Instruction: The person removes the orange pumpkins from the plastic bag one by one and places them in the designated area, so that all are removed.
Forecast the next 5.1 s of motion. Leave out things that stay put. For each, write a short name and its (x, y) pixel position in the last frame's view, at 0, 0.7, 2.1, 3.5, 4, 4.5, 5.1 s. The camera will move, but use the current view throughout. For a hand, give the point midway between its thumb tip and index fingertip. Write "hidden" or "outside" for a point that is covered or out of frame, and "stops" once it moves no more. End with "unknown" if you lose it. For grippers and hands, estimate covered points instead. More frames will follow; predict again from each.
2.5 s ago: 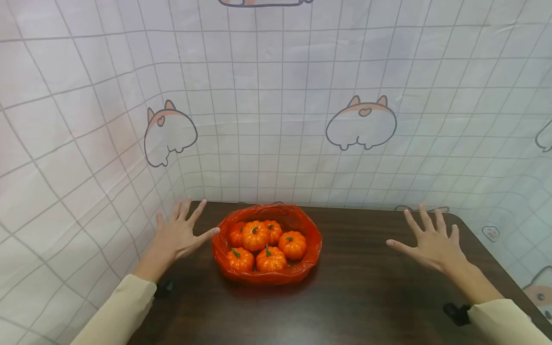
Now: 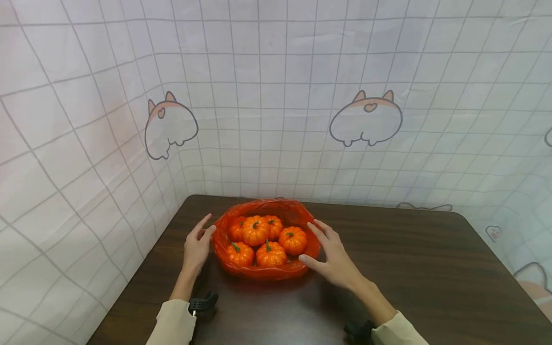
small orange pumpkin: (255, 230) (255, 230) (255, 230) (263, 225) (271, 223) (284, 220) (306, 215)
right hand: (302, 237) (279, 228) (258, 226) (266, 223) (272, 220) (285, 219) (309, 214)

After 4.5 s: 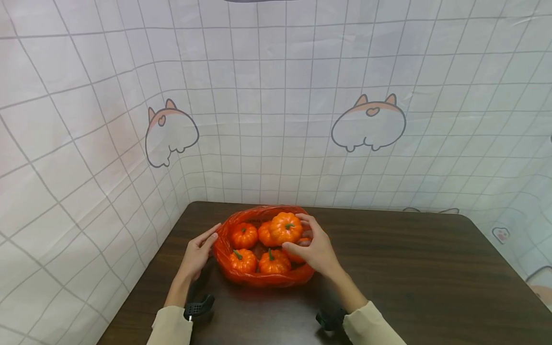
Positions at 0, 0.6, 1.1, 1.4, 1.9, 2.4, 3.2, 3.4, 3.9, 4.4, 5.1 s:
small orange pumpkin: (286, 228) (310, 223) (329, 218) (339, 219) (350, 226) (354, 233) (351, 234) (351, 234) (350, 232) (348, 230) (346, 229)
right hand: (288, 227) (312, 221) (330, 218) (340, 217) (350, 223) (354, 230) (352, 231) (351, 231) (351, 229) (349, 227) (347, 226)

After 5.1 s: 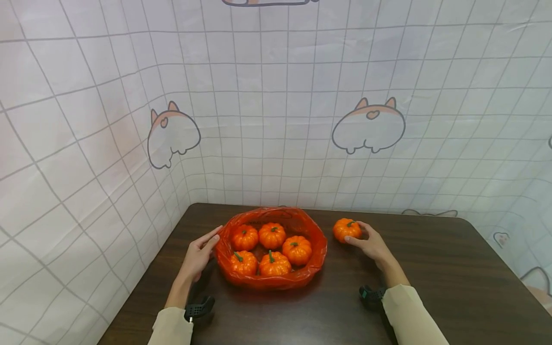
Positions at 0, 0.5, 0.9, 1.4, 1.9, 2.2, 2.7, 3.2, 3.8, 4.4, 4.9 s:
right hand: (347, 227) (347, 227) (351, 227) (348, 216) (309, 221) (297, 229) (296, 235) (298, 240) stops

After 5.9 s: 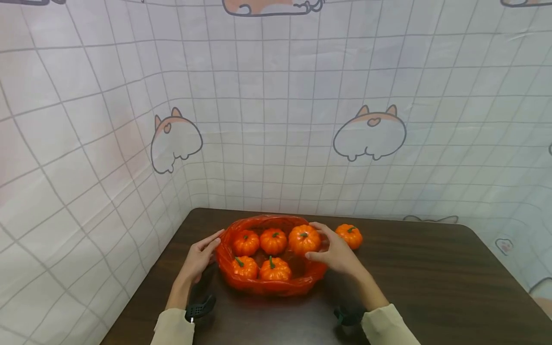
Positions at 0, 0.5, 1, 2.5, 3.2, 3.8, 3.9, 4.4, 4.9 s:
small orange pumpkin: (304, 240) (316, 233) (330, 227) (368, 222) (375, 229) (377, 236) (377, 237) stops
right hand: (306, 236) (317, 229) (331, 223) (367, 217) (374, 225) (376, 232) stops

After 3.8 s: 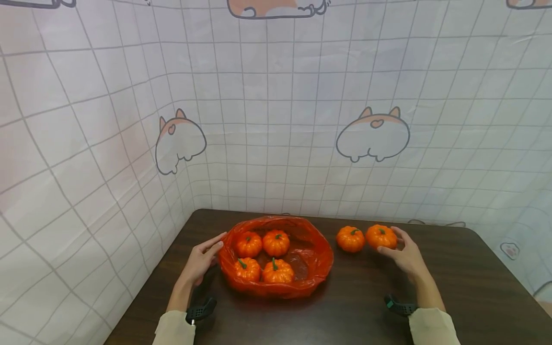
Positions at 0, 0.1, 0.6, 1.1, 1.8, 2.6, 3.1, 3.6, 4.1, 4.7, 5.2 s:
right hand: (379, 234) (379, 235) (379, 236) (376, 237) (375, 237) (376, 237) (378, 225) (356, 215) (314, 231) (286, 256) (282, 263)

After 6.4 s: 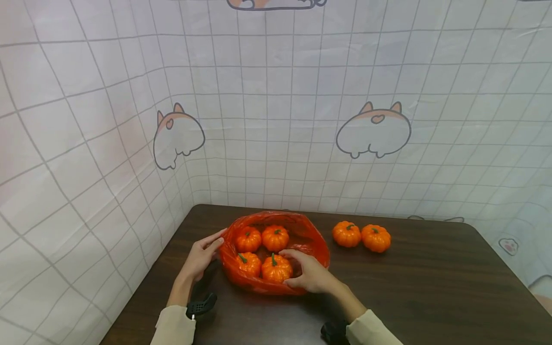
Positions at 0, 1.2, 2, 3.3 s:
small orange pumpkin: (276, 269) (282, 261) (286, 253) (325, 244)
right hand: (280, 264) (285, 255) (290, 247) (327, 241)

